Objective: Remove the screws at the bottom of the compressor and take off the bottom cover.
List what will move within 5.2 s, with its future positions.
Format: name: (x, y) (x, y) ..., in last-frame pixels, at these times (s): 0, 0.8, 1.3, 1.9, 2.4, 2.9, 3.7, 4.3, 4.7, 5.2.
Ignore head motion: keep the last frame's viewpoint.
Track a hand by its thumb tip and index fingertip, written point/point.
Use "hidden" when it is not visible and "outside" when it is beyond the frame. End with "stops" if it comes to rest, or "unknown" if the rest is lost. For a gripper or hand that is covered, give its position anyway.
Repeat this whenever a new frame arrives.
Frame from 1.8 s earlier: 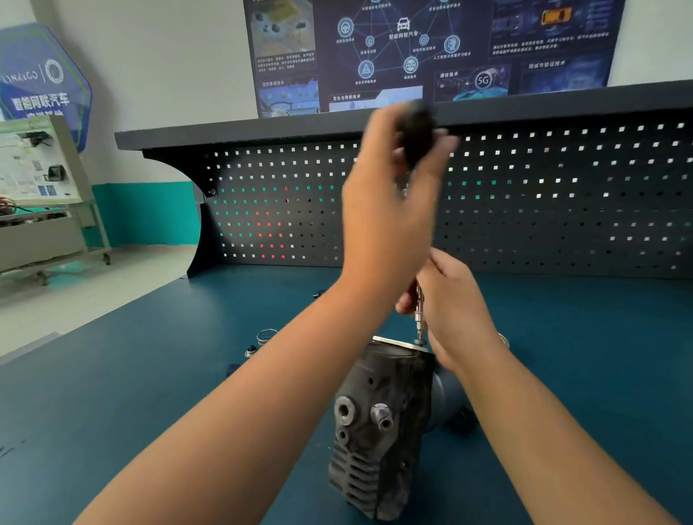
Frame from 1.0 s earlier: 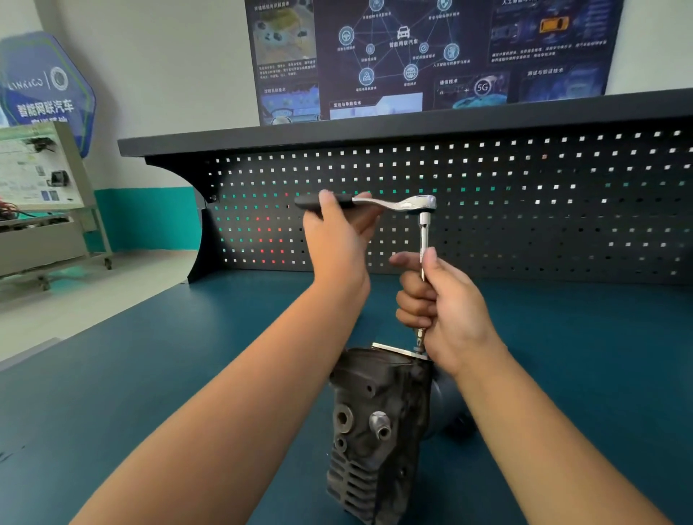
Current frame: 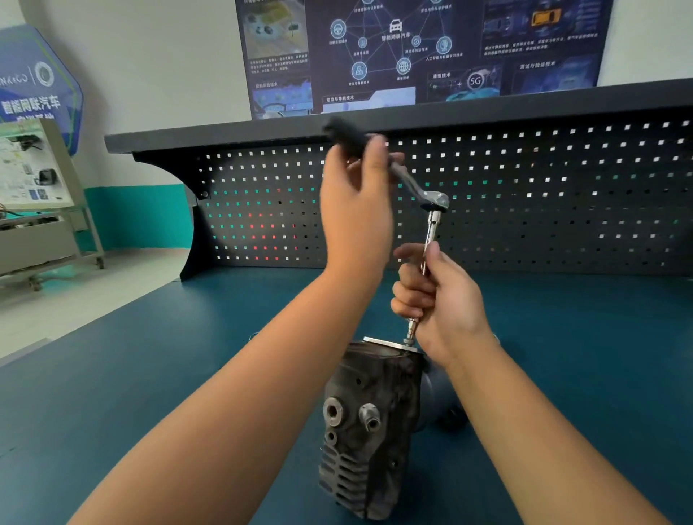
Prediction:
ratchet wrench with black handle and extension: (434, 202) (507, 172) (429, 204) (516, 159) (425, 199) (515, 175) (425, 202) (436, 200) (447, 211) (449, 208)
left hand: (373, 141)/(380, 148) (547, 168)/(526, 138) (345, 164)/(364, 173) (549, 157)/(516, 131) (335, 162)/(356, 174) (553, 174)/(523, 147) (369, 140)/(371, 148) (412, 230)/(410, 214) (397, 347)/(410, 326) (417, 336)/(416, 342)
right hand: (425, 241)/(396, 255) (416, 270)/(421, 274) (419, 241)/(399, 251) (384, 263)/(399, 272) (421, 238)/(405, 250) (396, 270)/(382, 271) (386, 261)/(384, 255) (391, 261)/(397, 262) (401, 265)/(414, 269) (400, 261)/(415, 267)

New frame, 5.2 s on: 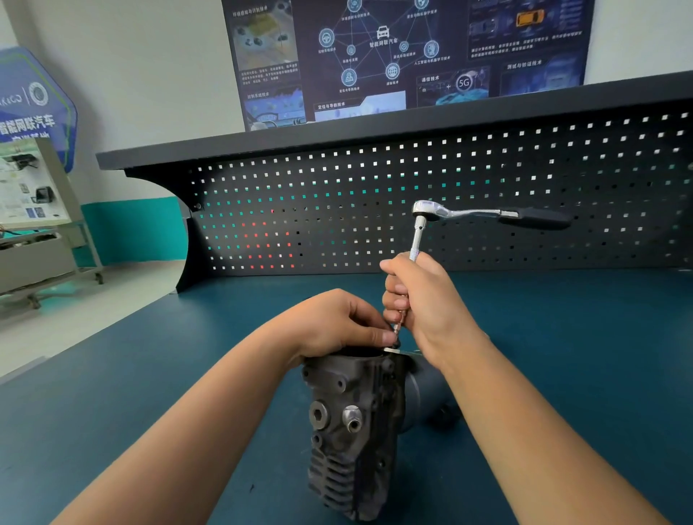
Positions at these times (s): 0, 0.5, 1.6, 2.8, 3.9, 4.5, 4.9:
ratchet wrench with black handle and extension: (424, 211) (414, 233) (458, 247) (413, 223) (468, 308) (485, 396) (478, 441)
flat metal cover plate: (395, 351) (395, 351) (369, 315) (305, 305) (178, 393) (165, 405) (165, 405)
left hand: (400, 337)/(398, 343) (393, 335)/(396, 341) (213, 373)/(217, 381) (295, 302)/(299, 299) (162, 399)/(164, 417) (371, 492)/(343, 394) (390, 480)/(355, 399)
right hand: (381, 265)/(395, 270) (410, 299)/(412, 304) (398, 318)/(405, 317) (361, 298)/(372, 302) (479, 350)/(487, 376) (515, 433)/(529, 465) (520, 468)/(535, 489)

